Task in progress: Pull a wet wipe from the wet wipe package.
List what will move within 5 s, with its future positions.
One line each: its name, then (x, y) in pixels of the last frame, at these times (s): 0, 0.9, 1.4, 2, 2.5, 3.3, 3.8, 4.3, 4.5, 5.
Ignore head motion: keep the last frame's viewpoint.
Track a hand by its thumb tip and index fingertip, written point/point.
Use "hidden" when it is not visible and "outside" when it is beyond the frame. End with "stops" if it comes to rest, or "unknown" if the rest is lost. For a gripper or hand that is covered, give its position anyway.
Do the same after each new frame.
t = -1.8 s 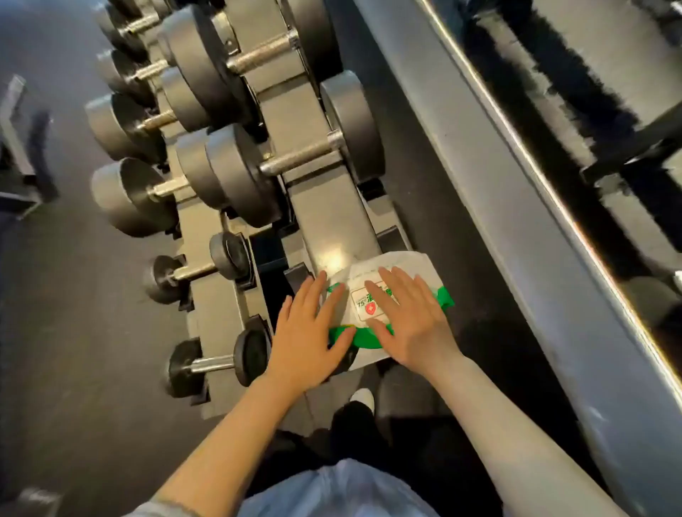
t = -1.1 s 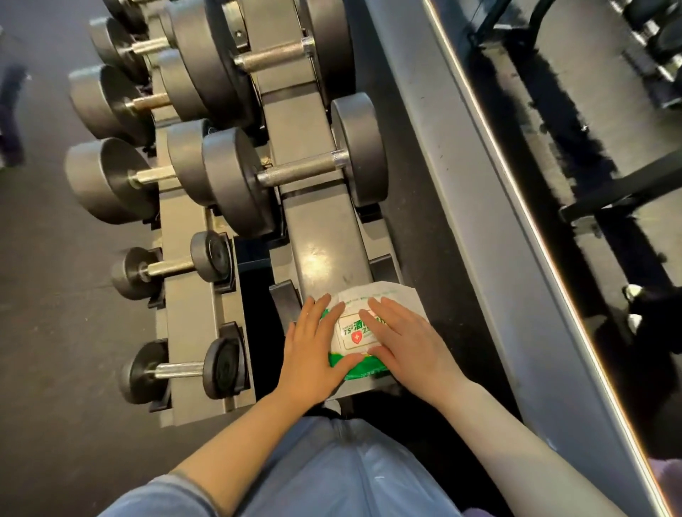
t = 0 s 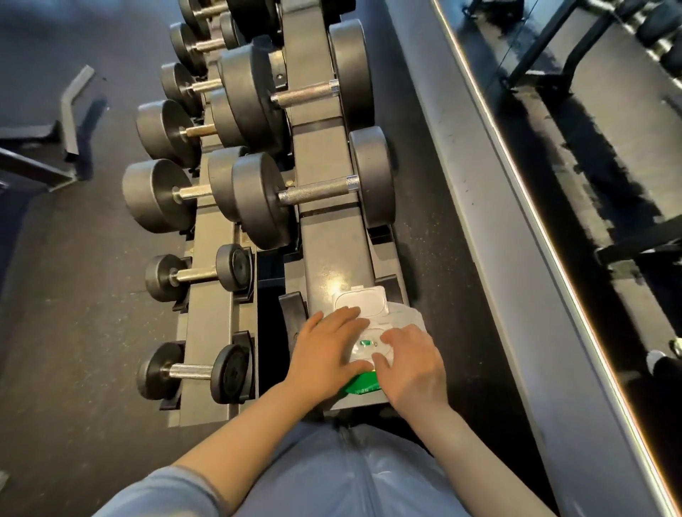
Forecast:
white wet wipe: hidden hidden hidden hidden hidden hidden (438, 311) (474, 385) (439, 413) (430, 404)
left hand: (376, 358)/(368, 314) (367, 355)/(359, 327) (342, 351)/(345, 336) (353, 358)/(347, 339) (352, 357)/(346, 339) (352, 357)/(346, 338) (354, 356)/(346, 338) (374, 364)/(362, 330) (360, 357)/(358, 340) (357, 362)/(373, 353)
right hand: (374, 346)/(382, 328) (351, 340)/(348, 347) (369, 335)/(367, 328) (366, 349)/(359, 322) (368, 354)/(359, 333) (365, 336)/(367, 342) (489, 269)/(490, 269) (440, 323)/(431, 307) (411, 346)/(405, 336) (411, 346)/(406, 335)

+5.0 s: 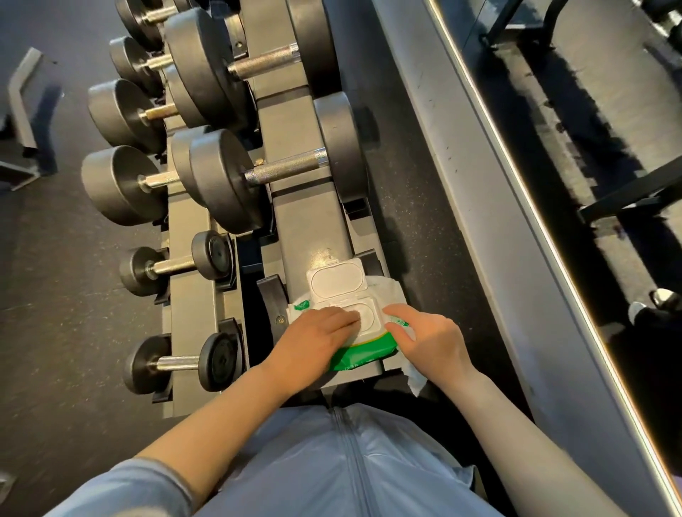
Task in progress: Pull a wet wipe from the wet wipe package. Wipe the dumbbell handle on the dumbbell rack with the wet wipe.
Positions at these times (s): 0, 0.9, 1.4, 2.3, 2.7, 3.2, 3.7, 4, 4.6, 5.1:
green and white wet wipe package: (347, 320) (351, 320) (331, 320) (331, 320) (331, 320) (331, 320) (331, 320) (331, 320) hidden hidden
white wet wipe: (413, 375) (409, 371) (370, 342) outside outside outside outside (99, 438) (179, 378) (201, 360)
left hand: (339, 340)/(355, 330) (358, 364)/(355, 338) (364, 368)/(353, 371) outside outside outside/(27, 242) outside/(56, 325) (100, 342)/(138, 323) (129, 387)/(179, 345) (129, 388)/(180, 346)
right hand: (391, 320)/(387, 310) (390, 320)/(386, 305) (366, 280)/(354, 272) outside outside (22, 291)/(40, 292) outside/(9, 342) (121, 414)/(104, 408) (163, 371)/(161, 372) (215, 354)/(214, 361)

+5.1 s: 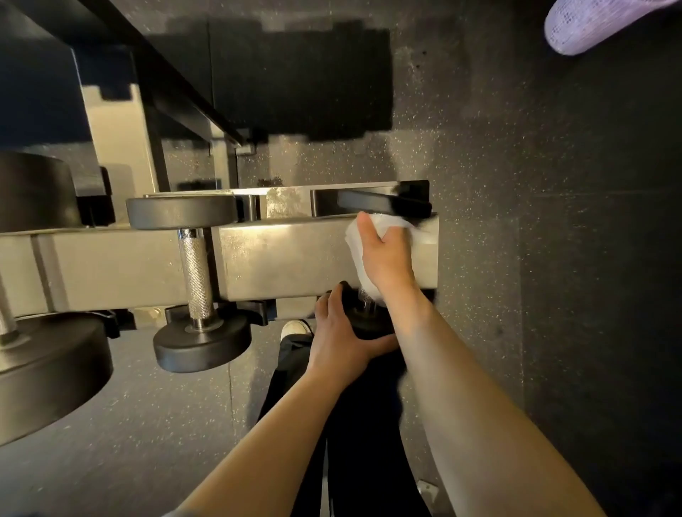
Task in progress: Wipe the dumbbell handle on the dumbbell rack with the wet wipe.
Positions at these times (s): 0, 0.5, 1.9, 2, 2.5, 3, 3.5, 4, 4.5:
white wet wipe: (368, 245) (377, 270) (347, 248) (346, 244) (365, 278) (356, 250) (372, 289) (377, 295) (338, 299)
small black dumbbell with thin plates: (374, 259) (374, 257) (354, 266) stops
left hand: (400, 335)/(341, 279) (398, 339)/(328, 282) (396, 332)/(320, 293) (396, 331)/(316, 287) (397, 331)/(315, 285) (375, 339)/(301, 286) (371, 341)/(324, 304) (372, 340)/(319, 298) (375, 342)/(325, 302)
right hand: (364, 218)/(370, 231) (352, 270)/(370, 274) (331, 229)/(341, 234) (328, 227)/(340, 229) (342, 284)/(353, 279) (342, 248)/(347, 249) (355, 309)/(366, 306) (378, 319)/(382, 323) (362, 312)/(359, 317)

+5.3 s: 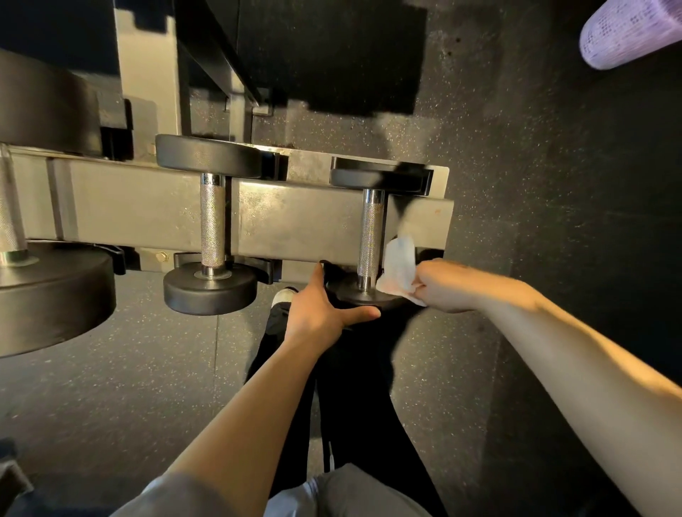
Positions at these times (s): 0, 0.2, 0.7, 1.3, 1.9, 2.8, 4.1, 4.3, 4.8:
white wet wipe: (399, 270) (396, 266) (399, 269) (381, 217) (399, 216) (350, 243) (354, 228) (383, 247) (354, 237)
left hand: (379, 312)/(322, 262) (380, 312)/(330, 267) (383, 312)/(335, 270) (391, 311)/(343, 273) (393, 311)/(337, 263) (385, 310)/(342, 272) (380, 309)/(332, 274) stops
right hand: (413, 285)/(429, 296) (405, 280)/(416, 288) (389, 281)/(402, 292) (368, 231)/(375, 223) (380, 239)/(382, 242) (369, 234)/(374, 237) (386, 246)/(353, 228) (407, 253)/(395, 237) (365, 240)/(354, 222)

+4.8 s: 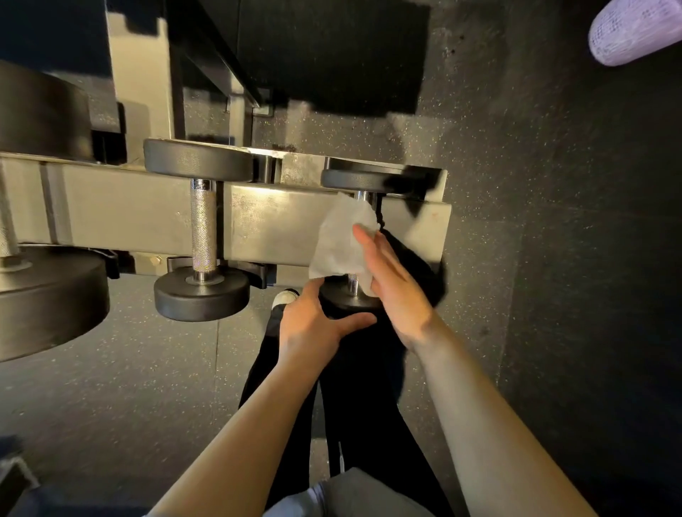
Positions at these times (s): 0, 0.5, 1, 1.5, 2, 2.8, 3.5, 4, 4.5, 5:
white wet wipe: (344, 243) (352, 236) (352, 220) (366, 242) (297, 219) (201, 218) (223, 203) (218, 240) (212, 254) (212, 228)
left hand: (375, 315)/(328, 277) (374, 315)/(327, 274) (375, 317)/(323, 270) (377, 315)/(335, 280) (256, 290)/(252, 266) (201, 286)/(194, 276) (197, 284)/(188, 275) (205, 285)/(194, 276) (202, 289)/(193, 279) (201, 287)/(201, 274)
right hand: (355, 246)/(345, 226) (344, 242)/(368, 247) (349, 206)/(367, 202) (371, 243)/(360, 246) (300, 234)/(297, 200) (205, 186)/(204, 196) (237, 194)/(224, 188) (221, 239)/(215, 255) (215, 258)/(227, 223) (217, 219)/(218, 220)

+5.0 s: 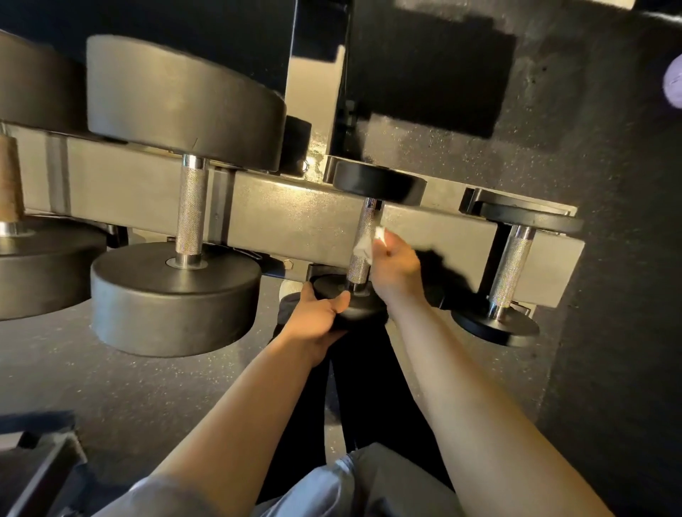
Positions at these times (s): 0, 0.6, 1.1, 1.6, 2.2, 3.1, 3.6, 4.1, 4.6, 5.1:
white wet wipe: (370, 244) (357, 230) (355, 234) (341, 271) (335, 285) (381, 211) (381, 213) (381, 215) (375, 270) (373, 267)
left hand: (349, 297)/(336, 283) (350, 297)/(326, 279) (350, 294)/(324, 274) (351, 292)/(323, 272) (352, 298)/(336, 277) (348, 297)/(329, 275) (347, 295)/(331, 274) (348, 296)/(324, 277) (352, 298)/(327, 278) (372, 270)/(376, 256)
right hand: (382, 237)/(372, 236) (358, 225)/(359, 215) (364, 234)/(363, 234) (354, 273)/(340, 263) (340, 288)/(332, 290) (365, 204)/(382, 208) (379, 208)/(366, 201) (377, 217)/(382, 217) (374, 274)/(372, 265) (369, 263)/(367, 258)

